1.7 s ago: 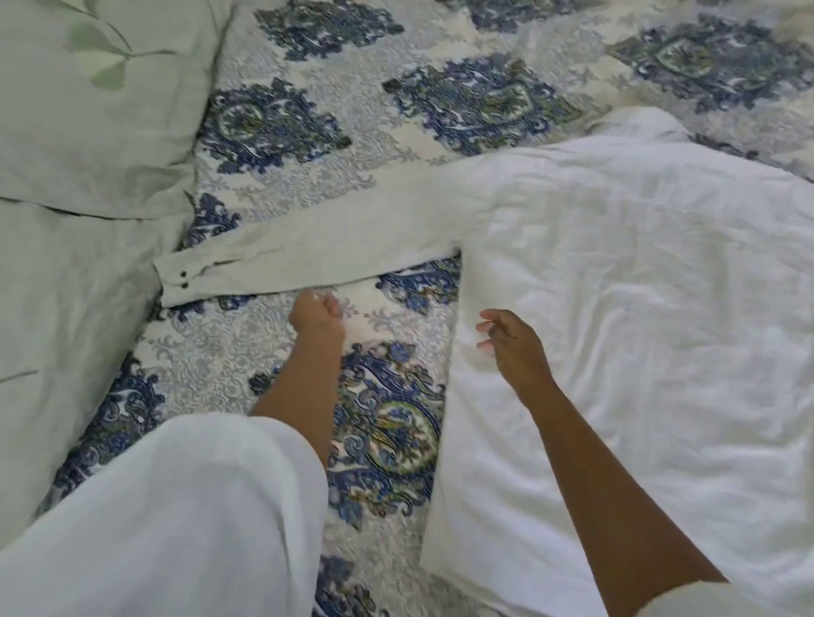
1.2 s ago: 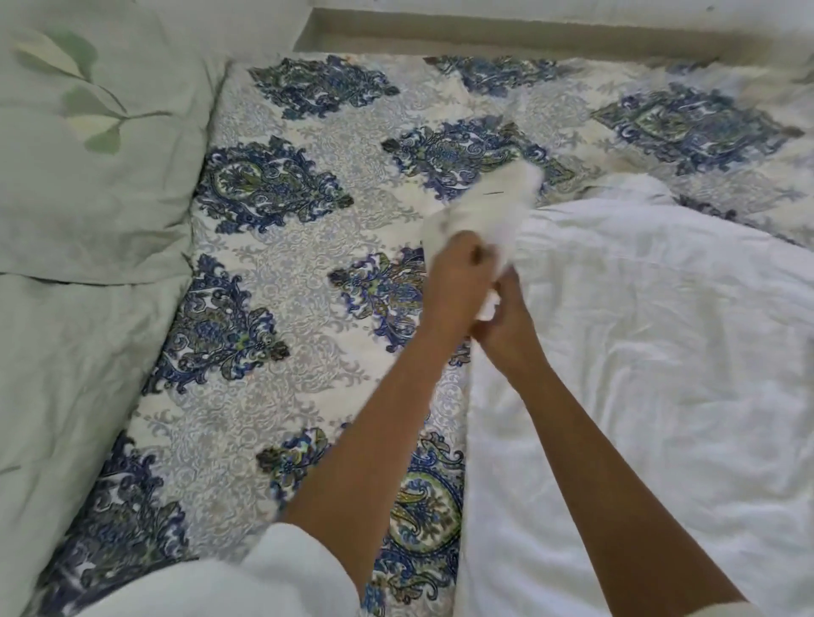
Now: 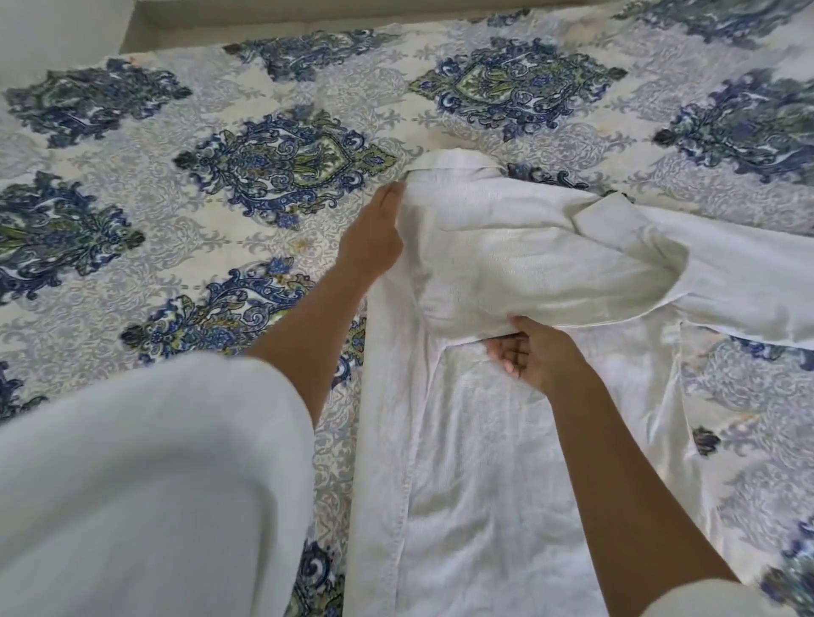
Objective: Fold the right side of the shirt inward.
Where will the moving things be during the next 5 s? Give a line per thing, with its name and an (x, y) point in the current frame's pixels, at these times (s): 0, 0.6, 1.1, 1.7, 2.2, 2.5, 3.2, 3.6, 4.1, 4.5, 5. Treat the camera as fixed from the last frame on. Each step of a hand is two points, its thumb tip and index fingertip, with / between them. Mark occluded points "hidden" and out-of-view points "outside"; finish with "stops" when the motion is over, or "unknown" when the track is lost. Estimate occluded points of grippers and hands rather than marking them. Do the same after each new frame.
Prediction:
white long-sleeved shirt: (521, 401) (547, 396) (539, 419) (543, 434) (544, 441) (547, 434) (550, 428) (550, 421) (550, 432) (545, 419) (545, 419)
left hand: (384, 222)/(400, 184) (350, 316)/(349, 286) (354, 616)/(357, 574) outside outside outside (431, 376)/(416, 363) (426, 347)/(419, 332) (409, 378)/(422, 368) (399, 388)/(401, 344) (414, 462)/(413, 405)
right hand: (505, 319)/(498, 337) (454, 349)/(446, 356) (413, 535)/(423, 536) outside outside outside (455, 554)/(460, 566) (451, 556)/(455, 563) (470, 514)/(473, 504) (433, 531)/(459, 491) outside/(492, 583)

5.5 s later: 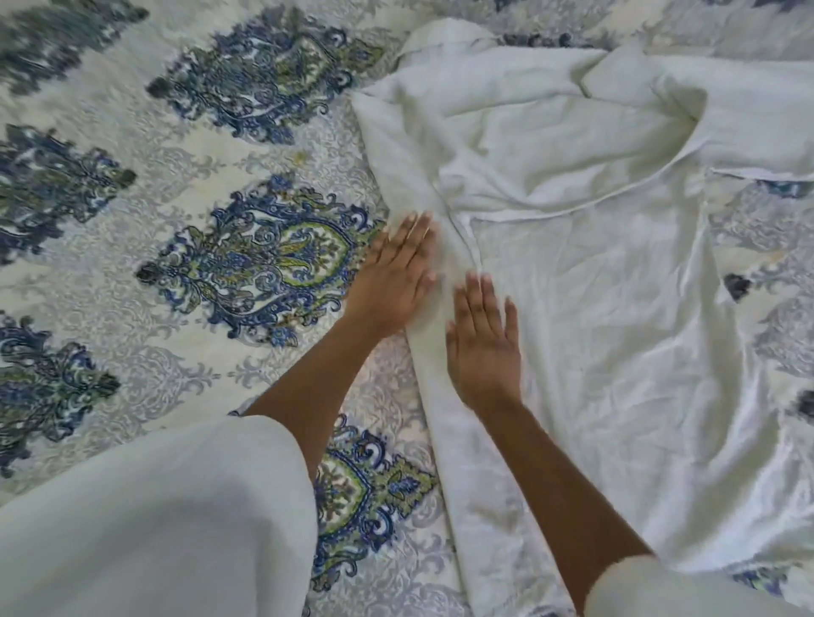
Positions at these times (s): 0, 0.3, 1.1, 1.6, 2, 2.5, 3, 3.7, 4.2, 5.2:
white long-sleeved shirt: (572, 293) (572, 293) (556, 279) (558, 259) (558, 255) (539, 276) (532, 288) (560, 273) (558, 279) (556, 278)
left hand: (426, 272)/(421, 231) (364, 213)/(355, 193) (360, 114)/(354, 114) (345, 120)/(347, 123) (402, 163)/(410, 130) (421, 165)/(406, 123) (484, 197)/(472, 155) (396, 236)/(442, 269) (464, 450)/(465, 415) (482, 522)/(473, 509)
right hand: (454, 321)/(462, 288) (456, 237)/(455, 230) (476, 84)/(480, 83) (389, 152)/(389, 124) (398, 229)/(402, 203) (617, 149)/(605, 143) (691, 103)/(707, 103) (540, 317)/(527, 293) (542, 331)/(511, 358) (542, 511)/(548, 507)

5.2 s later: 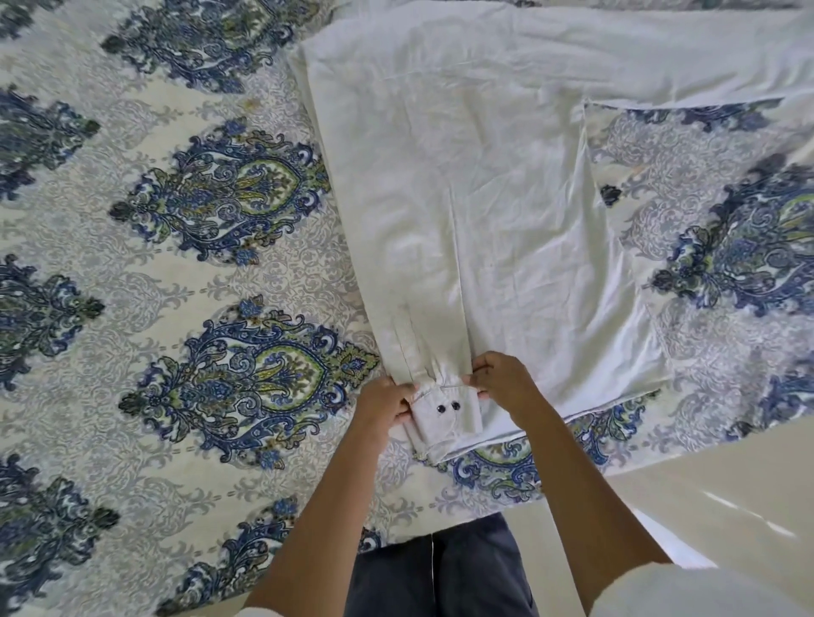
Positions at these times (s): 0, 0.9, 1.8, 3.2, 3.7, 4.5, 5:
left hand: (416, 388)/(411, 383) (361, 184)/(347, 148) (317, 86)/(305, 49) (287, 47)/(287, 51) (341, 118)/(341, 86) (392, 286)/(379, 253) (421, 388)/(416, 346)
right hand: (463, 377)/(467, 373) (388, 194)/(403, 163) (378, 160)/(406, 135) (375, 155)/(392, 129) (360, 148)/(376, 122) (411, 277)/(433, 245) (453, 352)/(466, 322)

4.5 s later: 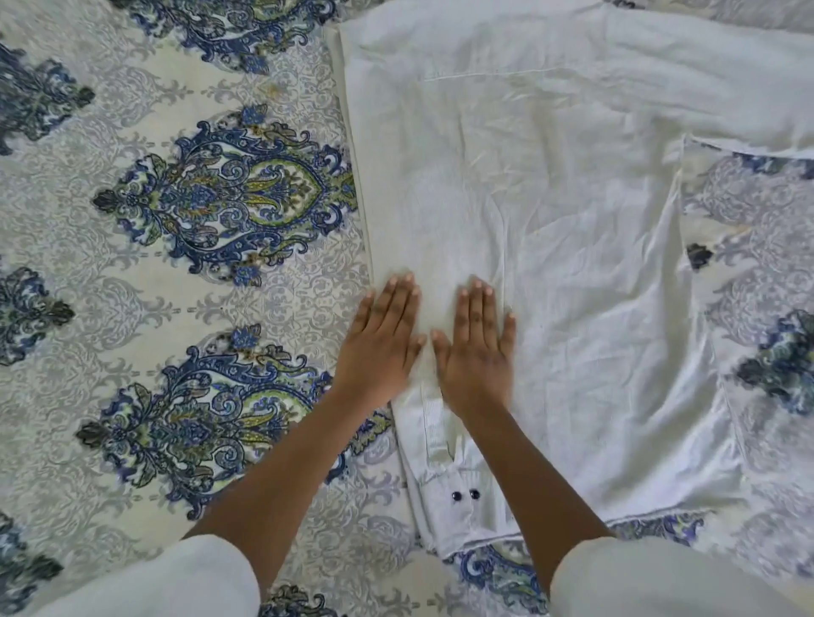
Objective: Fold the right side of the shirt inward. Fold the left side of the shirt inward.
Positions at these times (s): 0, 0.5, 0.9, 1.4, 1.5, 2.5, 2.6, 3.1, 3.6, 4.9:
white long-sleeved shirt: (534, 242) (534, 242) (534, 242) (534, 242) (534, 242) (577, 168) (573, 262) (489, 265) (498, 259) (506, 261)
left hand: (416, 334)/(405, 290) (438, 468)/(437, 414) (432, 508)/(444, 459) (464, 473)/(458, 458) (498, 464)/(488, 445) (674, 133)/(668, 123) (689, 106)/(676, 110) (566, 204)/(565, 207) (587, 372)/(589, 365) (593, 501)/(596, 493)
right hand: (441, 327)/(472, 290) (483, 434)/(501, 393) (469, 506)/(481, 456) (558, 486)/(529, 474) (585, 472)/(558, 467) (701, 360)/(706, 360) (702, 366)/(724, 367) (592, 413)/(582, 382) (651, 489)/(628, 459) (651, 508)/(659, 524)

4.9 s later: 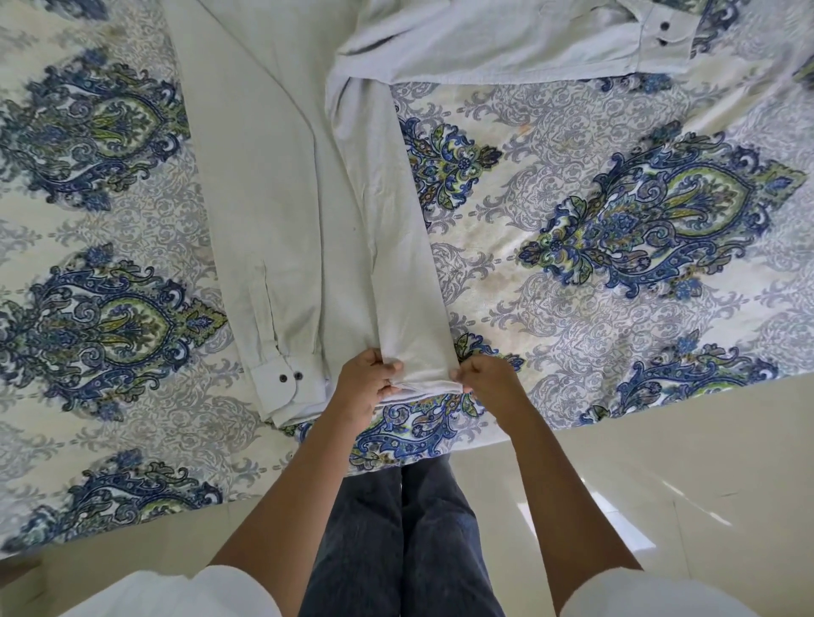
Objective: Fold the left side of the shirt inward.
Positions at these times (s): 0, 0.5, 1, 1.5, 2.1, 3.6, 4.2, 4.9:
white long-sleeved shirt: (305, 165) (302, 162) (302, 162) (300, 169) (300, 157) (300, 157) (307, 144) (318, 182)
left hand: (402, 370)/(398, 361) (373, 325)/(379, 321) (319, 177)/(326, 175) (313, 91)/(314, 94) (368, 137)/(369, 101) (368, 91)/(382, 93) outside (261, 94)/(259, 77)
right hand: (449, 372)/(456, 383) (454, 387)/(472, 393) (399, 267)/(405, 232) (371, 202)/(388, 176) (379, 277)/(388, 241) (504, 129)/(490, 116) outside (319, 37)/(339, 51)

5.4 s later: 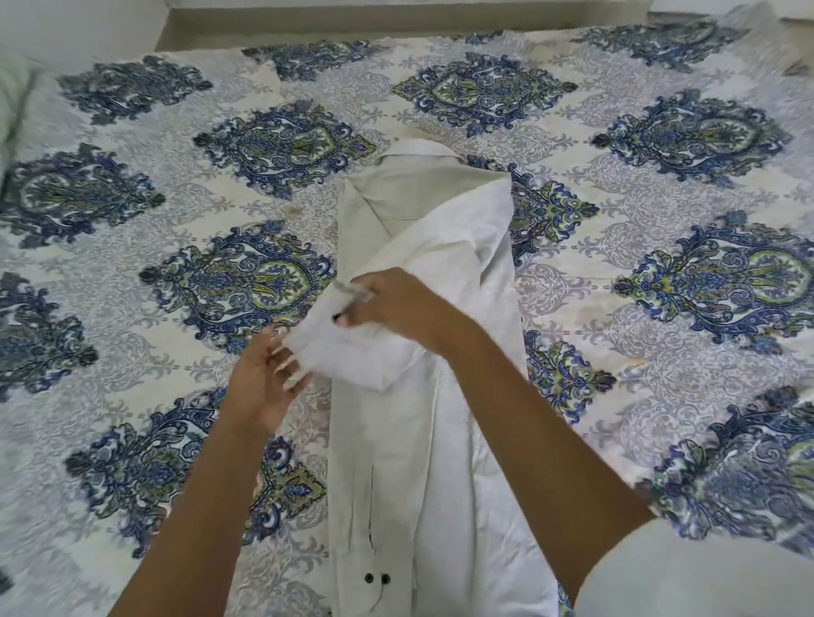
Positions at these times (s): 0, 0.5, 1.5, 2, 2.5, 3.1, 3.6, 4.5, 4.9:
white long-sleeved shirt: (426, 350) (432, 350) (436, 340) (426, 333) (425, 327) (425, 334) (426, 351) (423, 344) (422, 350)
left hand: (278, 333)/(295, 341) (339, 381)/(353, 397) (363, 311)/(368, 303) (432, 427)/(428, 433) (444, 449)/(433, 466) (424, 412)/(426, 414) (426, 320)/(416, 329) (494, 193)/(480, 204) (487, 166)/(483, 169)
right hand: (337, 322)/(339, 315) (309, 373)/(305, 358) (564, 481)/(554, 456) (529, 503)/(524, 500) (511, 572)/(525, 581) (527, 539)/(537, 550) (489, 311)/(498, 319) (520, 244)/(510, 245) (504, 291)/(508, 299)

